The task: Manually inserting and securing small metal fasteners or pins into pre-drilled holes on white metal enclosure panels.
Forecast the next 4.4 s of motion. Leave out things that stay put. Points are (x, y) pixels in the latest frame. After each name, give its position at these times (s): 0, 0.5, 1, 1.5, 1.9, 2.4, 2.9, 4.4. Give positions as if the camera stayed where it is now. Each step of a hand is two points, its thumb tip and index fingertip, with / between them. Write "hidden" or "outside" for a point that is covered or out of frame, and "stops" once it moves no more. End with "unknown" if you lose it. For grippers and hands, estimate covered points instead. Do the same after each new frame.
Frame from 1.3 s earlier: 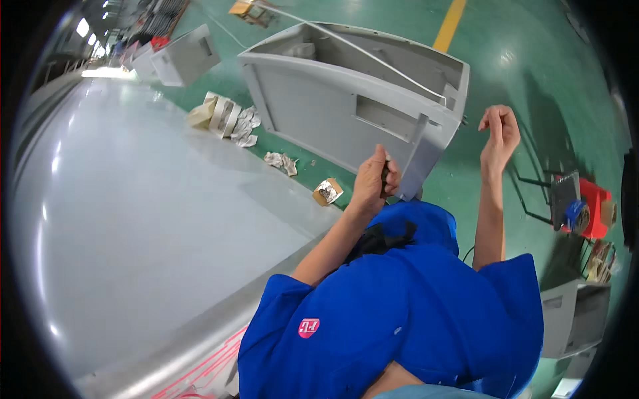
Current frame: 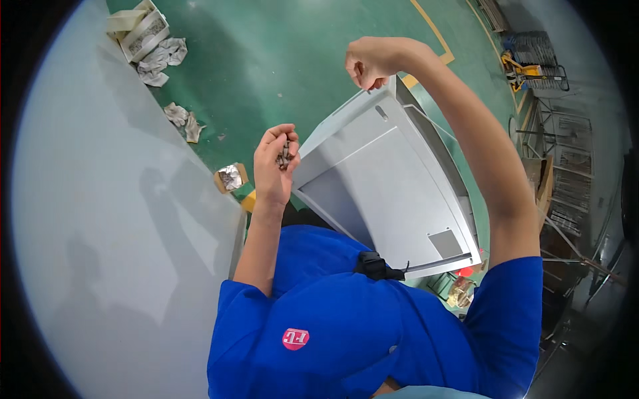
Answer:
bunch of small metal fasteners: (285, 156) (298, 153) (298, 153) (327, 158) (345, 154) (364, 151) (352, 166) (312, 138)
small metal fastener: (368, 91) (380, 122) (397, 126) (403, 143) (403, 143) hidden hidden hidden
small metal fastener: hidden hidden (308, 148) (345, 152) (375, 127) (421, 168) hidden hidden
left hand: (282, 131)/(289, 124) (304, 149)/(314, 144) (305, 150)/(311, 146) (338, 150)/(346, 154) (367, 119)/(380, 139) (369, 151)/(377, 149) (354, 152)/(365, 158) (316, 126)/(323, 124)
right hand: (372, 81)/(366, 83) (389, 117)/(387, 116) (405, 119)/(404, 121) (406, 138)/(409, 127) (374, 132)/(381, 129) (424, 160)/(427, 159) (433, 170)/(437, 167) (331, 64)/(332, 63)

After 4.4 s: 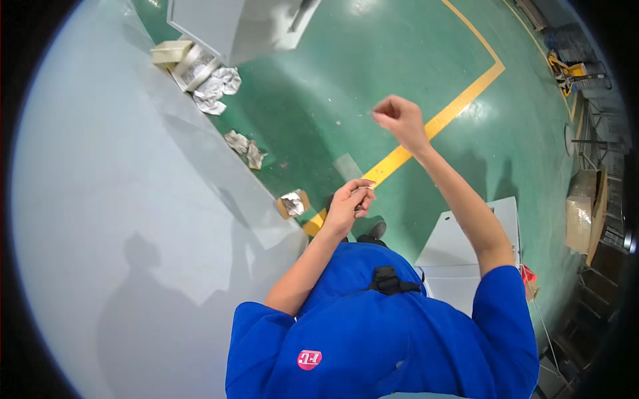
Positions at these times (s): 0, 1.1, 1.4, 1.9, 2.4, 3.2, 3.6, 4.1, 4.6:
bunch of small metal fasteners: (359, 202) (272, 82) (263, 61) (264, 51) (268, 34) (247, 20) (252, 20) (259, 14) (280, 7)
small metal fastener: (372, 113) outside outside hidden hidden hidden hidden hidden hidden
small metal fastener: hidden hidden hidden hidden (283, 15) outside outside outside outside
left hand: (363, 190)/(372, 186) (264, 62)/(275, 72) (263, 41)/(272, 52) (266, 30)/(273, 45) (276, 8)/(272, 33) outside/(258, 21) (268, 10)/(283, 18) (288, 3)/(304, 13) outside/(310, 12)
right hand: (376, 118)/(377, 116) outside outside outside (289, 18)/(293, 16) outside outside outside outside

